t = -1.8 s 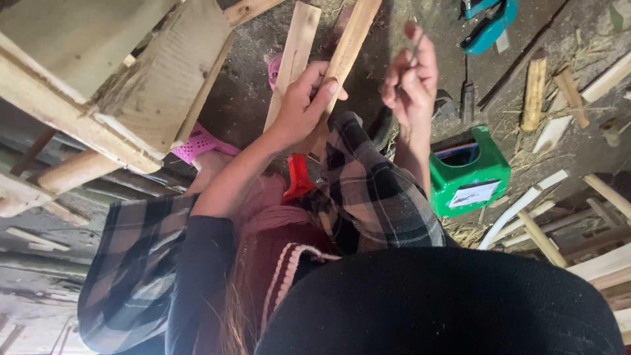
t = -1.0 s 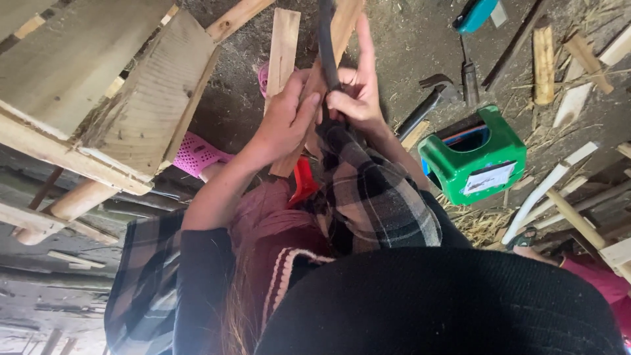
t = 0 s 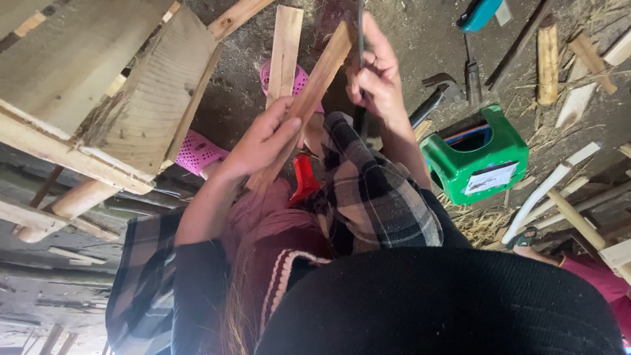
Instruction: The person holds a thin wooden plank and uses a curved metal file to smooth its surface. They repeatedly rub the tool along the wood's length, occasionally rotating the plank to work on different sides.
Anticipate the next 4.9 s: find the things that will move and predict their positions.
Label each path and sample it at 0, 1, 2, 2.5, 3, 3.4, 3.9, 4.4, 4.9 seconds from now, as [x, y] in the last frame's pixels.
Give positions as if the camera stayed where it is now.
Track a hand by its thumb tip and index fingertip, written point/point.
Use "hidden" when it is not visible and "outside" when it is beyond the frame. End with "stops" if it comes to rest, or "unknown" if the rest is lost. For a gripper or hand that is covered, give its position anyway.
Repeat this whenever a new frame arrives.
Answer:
thin wooden plank: [303, 105] [298, 111] [299, 100] [307, 93] [304, 43] [320, 32] [339, 30] [363, 12] [375, 23]
curved metal file blade: [361, 54] [362, 50] [333, 66] [342, 58] [398, 32] [379, 41] [374, 49] [359, 54] [362, 62]
left hand: [300, 121]/[312, 105] [291, 124]/[299, 88] [305, 90]/[323, 75] [303, 92]/[318, 69] [308, 52]/[301, 33] outside [336, 14]/[342, 18] outside outside
right hand: [354, 75]/[363, 17] [360, 62]/[365, 23] [326, 93]/[383, 30] [334, 80]/[356, 43] [388, 53]/[401, 23] [361, 66]/[352, 44] [380, 74]/[357, 44] [355, 98]/[368, 36] [360, 108]/[370, 56]

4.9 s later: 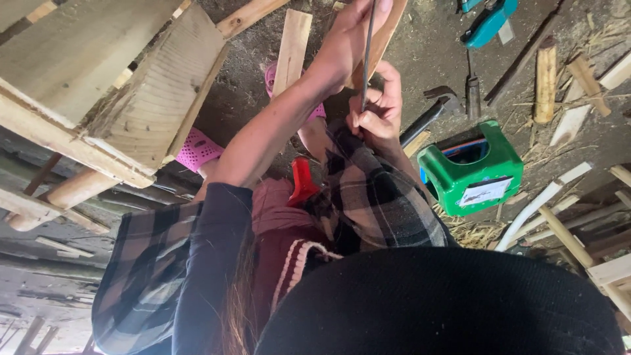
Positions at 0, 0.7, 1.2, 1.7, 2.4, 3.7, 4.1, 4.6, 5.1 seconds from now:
thin wooden plank: [381, 35] [376, 41] [382, 48] [384, 52] [381, 52] [375, 62] [375, 54] [373, 56] [319, 48]
curved metal file blade: [366, 71] [365, 75] [368, 84] [370, 88] [369, 85] [368, 87] [367, 83] [367, 83] [380, 75]
left hand: outside/[404, 1] [368, 24]/[379, 23] [380, 32]/[387, 49] [364, 62]/[382, 52] [368, 51]/[383, 50] [356, 84]/[371, 85] [359, 67]/[373, 59] [355, 74]/[368, 73] [314, 57]/[318, 68]
right hand: [361, 116]/[374, 66] [358, 115]/[371, 63] [358, 125]/[378, 76] [358, 125]/[373, 92] [357, 125]/[378, 78] [357, 125]/[371, 90] [354, 118]/[371, 67] [355, 120]/[373, 73] [375, 111]/[357, 90]

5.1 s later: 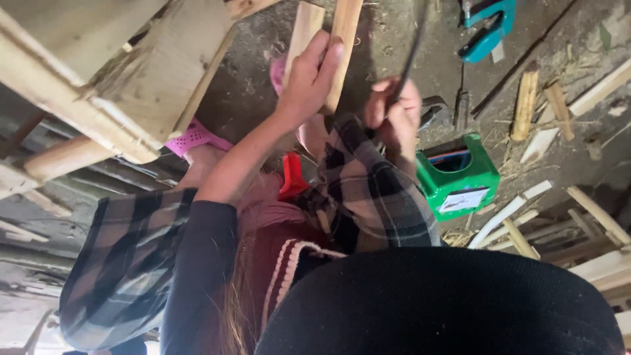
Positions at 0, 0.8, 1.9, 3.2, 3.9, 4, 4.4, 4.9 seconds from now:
thin wooden plank: [343, 39] [394, 28] [413, 38] [405, 44] [401, 55] [401, 58] [380, 76] [386, 66]
curved metal file blade: [404, 74] [387, 63] [386, 75] [384, 78] [386, 83] stops
left hand: [339, 48]/[338, 60] outside/[408, 6] [430, 7]/[435, 16] [398, 38]/[404, 51] [390, 60]/[394, 75] [390, 63]/[375, 82] [365, 90]/[361, 102] [369, 80]/[360, 95]
right hand: [396, 108]/[377, 87] [377, 103]/[397, 53] [377, 115]/[397, 71] [373, 117]/[396, 71] [371, 118]/[391, 84] [372, 118]/[389, 87] [370, 119]/[384, 80] [368, 119]/[383, 91]

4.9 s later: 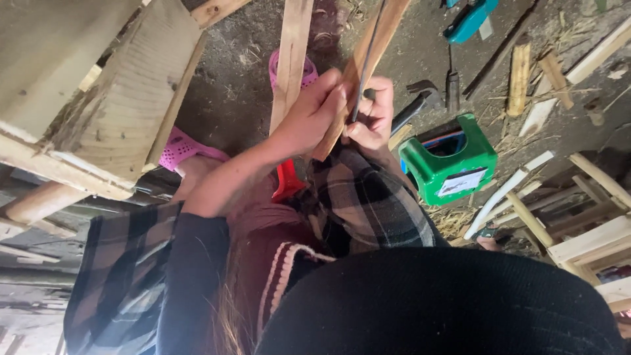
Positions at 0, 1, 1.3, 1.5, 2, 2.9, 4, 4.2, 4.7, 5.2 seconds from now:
thin wooden plank: [359, 69] [352, 77] [350, 76] [360, 61] [347, 91] [364, 46] outside outside outside outside
curved metal file blade: [360, 87] [356, 86] [356, 85] [357, 82] [359, 83] [355, 81] [379, 49] [391, 36] [385, 45] [369, 50]
left hand: [343, 85]/[336, 101] [342, 95]/[342, 112] [339, 93]/[331, 109] [344, 74]/[339, 88] [333, 120]/[328, 131] [364, 34]/[365, 23] [347, 28]/[339, 4] [347, 29]/[344, 8] [333, 4]/outside outside
right hand: [347, 124]/[360, 93] [348, 129]/[361, 88] [349, 118]/[357, 74] [349, 120]/[366, 65] [350, 121]/[363, 89] [349, 119]/[370, 63] [378, 79]/[377, 28] [388, 70]/[387, 25] [386, 73]/[377, 31] [370, 91]/[361, 33]

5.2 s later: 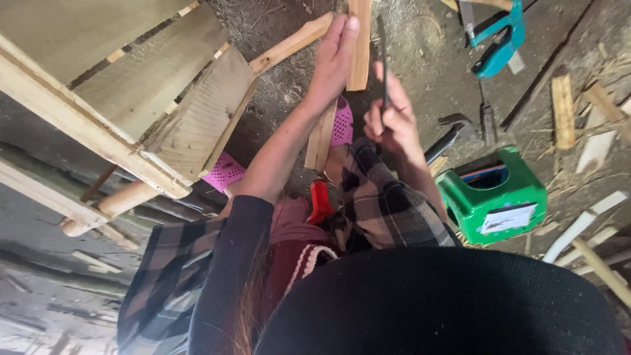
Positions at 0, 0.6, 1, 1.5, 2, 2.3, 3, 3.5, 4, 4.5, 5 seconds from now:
thin wooden plank: [360, 30] [378, 45] [379, 56] [376, 66] [359, 76] [354, 86] [359, 73] [352, 96] [353, 87] [348, 107] [335, 139]
curved metal file blade: [385, 79] [359, 97] [360, 100] [357, 106] [337, 118] [339, 116] [343, 114] [349, 115] stops
left hand: [353, 26]/[362, 35] [377, 31]/[385, 43] [372, 46]/[382, 51] [372, 61]/[384, 73] [349, 87]/[350, 103] [348, 100]/[350, 110] [349, 78]/[362, 89] [334, 123]/[343, 131] [340, 108]/[351, 113] [328, 137]/[338, 148] [318, 172]/[319, 189]
right hand: [386, 112]/[378, 66] [357, 131]/[379, 76] [357, 131]/[369, 88] [354, 137]/[368, 99] [342, 152]/[351, 115] [344, 152]/[351, 114] [344, 148]/[353, 109] [348, 152]/[360, 106] [350, 155]/[362, 96] [349, 157]/[357, 114] [348, 151]/[357, 111]

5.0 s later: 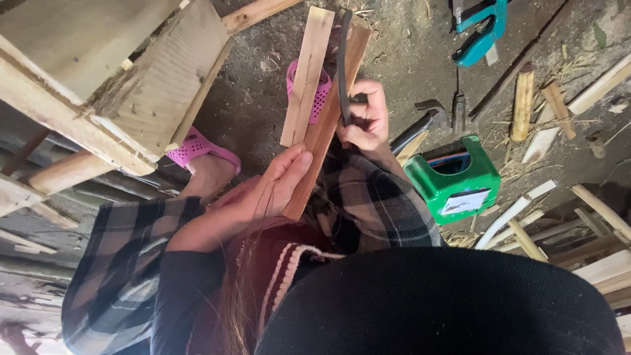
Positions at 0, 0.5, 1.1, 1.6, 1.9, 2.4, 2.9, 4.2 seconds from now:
thin wooden plank: [327, 118] [331, 52] [381, 55] [351, 77] [368, 52] [351, 65] [334, 84] [369, 50]
curved metal file blade: [343, 94] [405, 53] [337, 71] [413, 73] [360, 80] [414, 60] [386, 46] [343, 67]
left hand: [308, 154]/[308, 172] [319, 78]/[326, 73] [331, 83]/[342, 75] [306, 109]/[305, 113] [332, 83]/[337, 79] [313, 99]/[314, 104] [294, 115]/[296, 115] [325, 91]/[323, 68]
right hand: [339, 132]/[352, 90] [402, 50]/[404, 28] [343, 109]/[343, 61] [405, 59]/[419, 35] [353, 109]/[371, 52] [398, 74]/[408, 51] [373, 74]/[378, 67] [338, 97]/[363, 72]

